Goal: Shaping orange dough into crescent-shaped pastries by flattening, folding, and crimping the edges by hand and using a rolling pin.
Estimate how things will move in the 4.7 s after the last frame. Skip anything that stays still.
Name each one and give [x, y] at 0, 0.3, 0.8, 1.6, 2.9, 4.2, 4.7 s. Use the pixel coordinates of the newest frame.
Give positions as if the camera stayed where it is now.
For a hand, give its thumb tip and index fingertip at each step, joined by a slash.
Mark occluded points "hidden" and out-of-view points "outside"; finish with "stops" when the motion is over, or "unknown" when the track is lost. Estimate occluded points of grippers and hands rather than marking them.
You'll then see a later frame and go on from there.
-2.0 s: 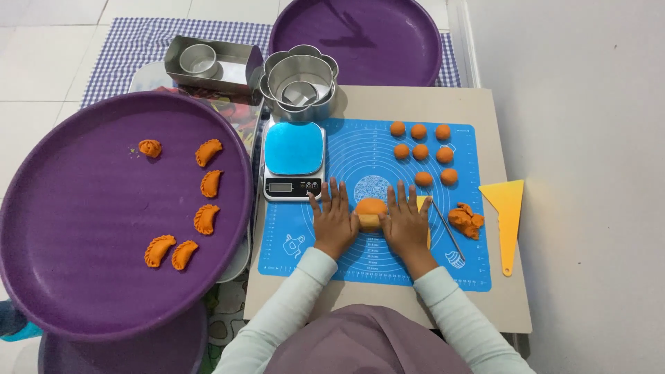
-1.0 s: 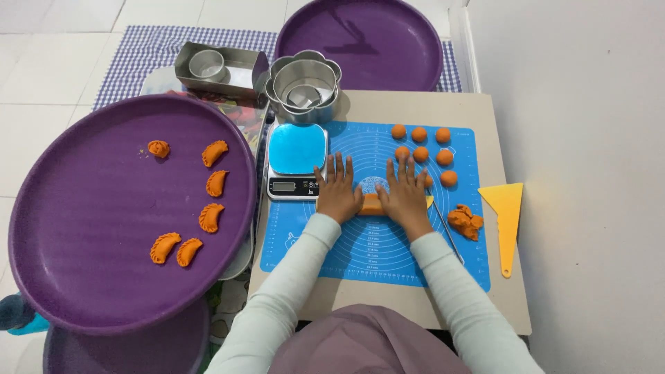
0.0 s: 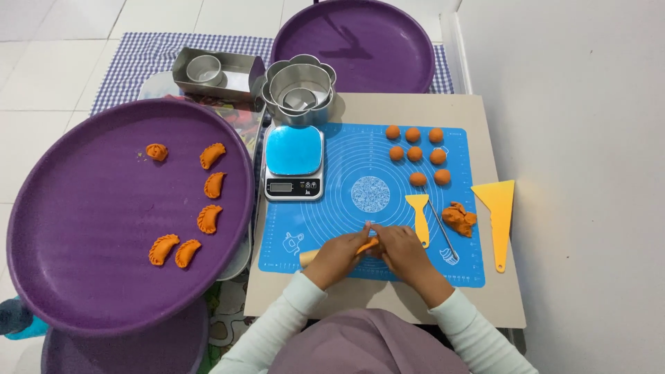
wooden rolling pin: [349, 252] [365, 268] [452, 149] [453, 147] [452, 153] stops
flat orange dough disc: [367, 245] [347, 238] [323, 231] [326, 234] [349, 255] [358, 251] [355, 251]
left hand: [362, 255]/[371, 224] [346, 223]/[347, 221] [301, 219]/[322, 220] [309, 225]/[324, 223] [356, 258]/[356, 245] [362, 261]/[358, 262] [363, 255]/[358, 234]
right hand: [383, 251]/[371, 225] [378, 244]/[377, 233] [451, 162]/[465, 168] [450, 157]/[465, 161] [351, 251]/[351, 238] [372, 230]/[355, 234] [369, 225]/[379, 242]

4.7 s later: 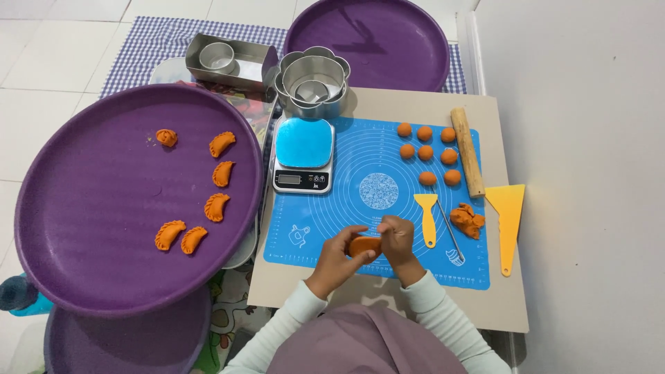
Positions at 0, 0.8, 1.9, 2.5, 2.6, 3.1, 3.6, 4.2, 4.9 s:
left hand: [373, 252]/[368, 231] [378, 251]/[375, 237] [376, 252]/[378, 251] [373, 261]/[368, 258] [377, 263]/[372, 247] [369, 251]/[368, 248] [362, 244]/[357, 243] [373, 251]/[371, 238] [382, 256]/[382, 244]
right hand: [380, 222]/[389, 239] [394, 213]/[381, 235] [393, 228]/[391, 243] [368, 237]/[382, 249] [381, 228]/[380, 241] [365, 240]/[363, 216] [372, 229]/[368, 229] [376, 227]/[390, 249] [395, 225]/[386, 244]

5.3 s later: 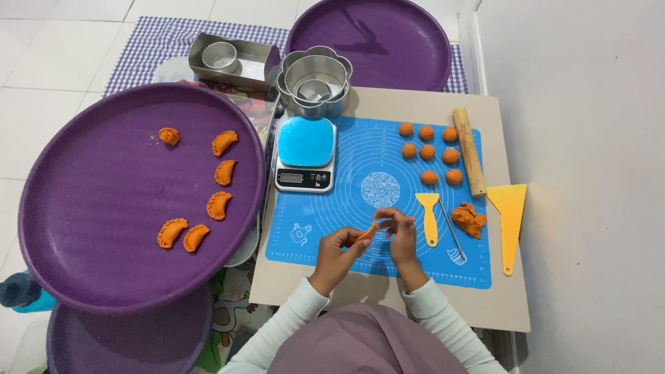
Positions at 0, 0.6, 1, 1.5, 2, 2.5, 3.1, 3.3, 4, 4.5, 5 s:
wooden rolling pin: [469, 152] [469, 152] [469, 152] [468, 146] [427, 165] [373, 223] [369, 208] [368, 205] [367, 227] [368, 207] [368, 204]
flat orange dough disc: [368, 233] [370, 214] [372, 209] [376, 212] [365, 210] stops
left hand: [372, 240]/[369, 238] [354, 216]/[355, 192] [349, 216]/[351, 199] [368, 215]/[366, 208] [354, 195]/[351, 177] [357, 195]/[349, 180] [364, 174]/[342, 153] [362, 170]/[339, 147] [360, 213]/[339, 190] [365, 177]/[339, 153] [364, 173]/[338, 149]
right hand: [419, 215]/[377, 213] [382, 206]/[380, 200] [433, 193]/[436, 183] [464, 165]/[477, 152] [434, 189]/[441, 171] [381, 232]/[375, 218] [380, 192]/[385, 169] [377, 189]/[387, 163] [376, 223]/[389, 197] [376, 185]/[393, 158] [377, 184]/[392, 151]

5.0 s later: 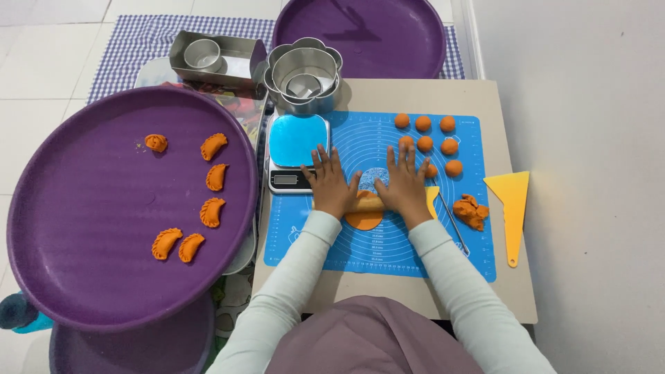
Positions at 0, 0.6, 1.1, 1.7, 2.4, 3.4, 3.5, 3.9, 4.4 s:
wooden rolling pin: [367, 205] [369, 216] [369, 199] [369, 204] [370, 225] [468, 144] [465, 139] stops
flat orange dough disc: [364, 211] [364, 207] [363, 210] [363, 210] [365, 207] [368, 216] [370, 217] [379, 222] [386, 236]
left hand: [361, 172]/[333, 148] [369, 203]/[341, 174] [361, 168]/[332, 144] [362, 180]/[334, 157] [367, 225]/[352, 197] [369, 208]/[365, 206] [370, 209]/[369, 204] [379, 221]/[387, 217] [382, 232]/[393, 230]
right hand: [375, 182]/[389, 147] [380, 202]/[388, 174] [374, 175]/[388, 138] [380, 178]/[389, 147] [387, 232]/[384, 210] [468, 164]/[482, 165] [467, 160]/[480, 161] [470, 156]/[484, 158] [469, 157]/[485, 158]

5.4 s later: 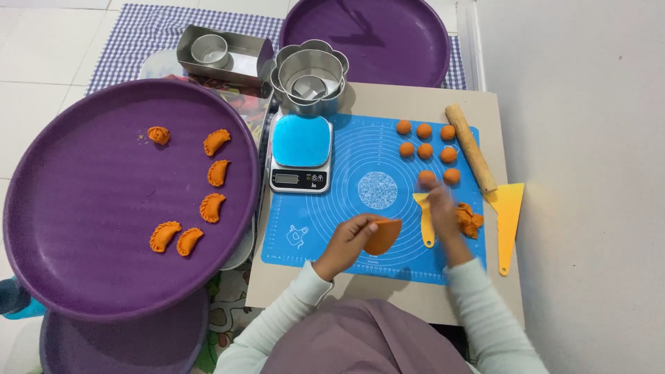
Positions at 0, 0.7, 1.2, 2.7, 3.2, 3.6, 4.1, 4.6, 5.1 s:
flat orange dough disc: [381, 235] [366, 226] [366, 226] [365, 220] [365, 220] [365, 220] [366, 221] [370, 226] [373, 227]
left hand: [376, 223]/[388, 220] [355, 226]/[352, 214] [360, 225]/[354, 214] [380, 254]/[373, 222] [381, 255]/[373, 221] [382, 256]/[373, 222] [368, 218]/[366, 205] [374, 219]/[371, 215] [360, 220]/[361, 215]
right hand: [433, 188]/[421, 183] [374, 218]/[371, 210] [373, 211]/[369, 207] [433, 223]/[432, 213] [435, 224]/[435, 214] [435, 221]/[437, 219] [418, 225]/[418, 218] [377, 228]/[384, 207] [379, 219]/[380, 216]

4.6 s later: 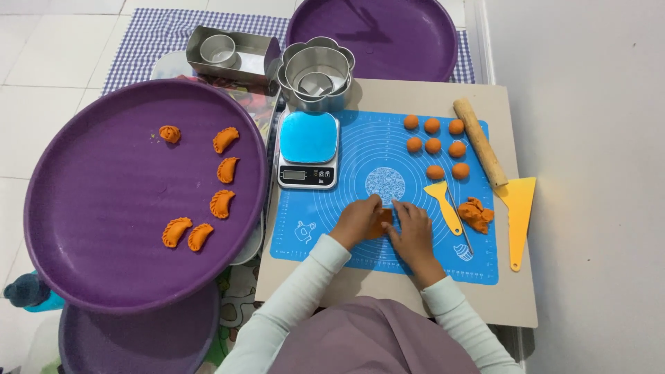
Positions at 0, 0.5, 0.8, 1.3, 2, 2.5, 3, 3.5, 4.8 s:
wooden rolling pin: [480, 143] [480, 143] [480, 143] [480, 143] [480, 143] [479, 141] [478, 140] [448, 150] [378, 206]
left hand: [382, 215]/[379, 211] [368, 216]/[368, 211] [364, 216]/[361, 212] [377, 236]/[380, 208] [382, 245]/[380, 215] [390, 251]/[383, 222] [313, 187]/[306, 192] [302, 178]/[301, 185] [367, 196]/[363, 171]
right hand: [385, 224]/[392, 203] [386, 215]/[388, 212] [381, 209]/[380, 200] [383, 224]/[381, 208] [381, 231]/[381, 209] [492, 164]/[501, 151] [484, 163]/[492, 148] [451, 180]/[458, 163] [383, 196]/[390, 176]

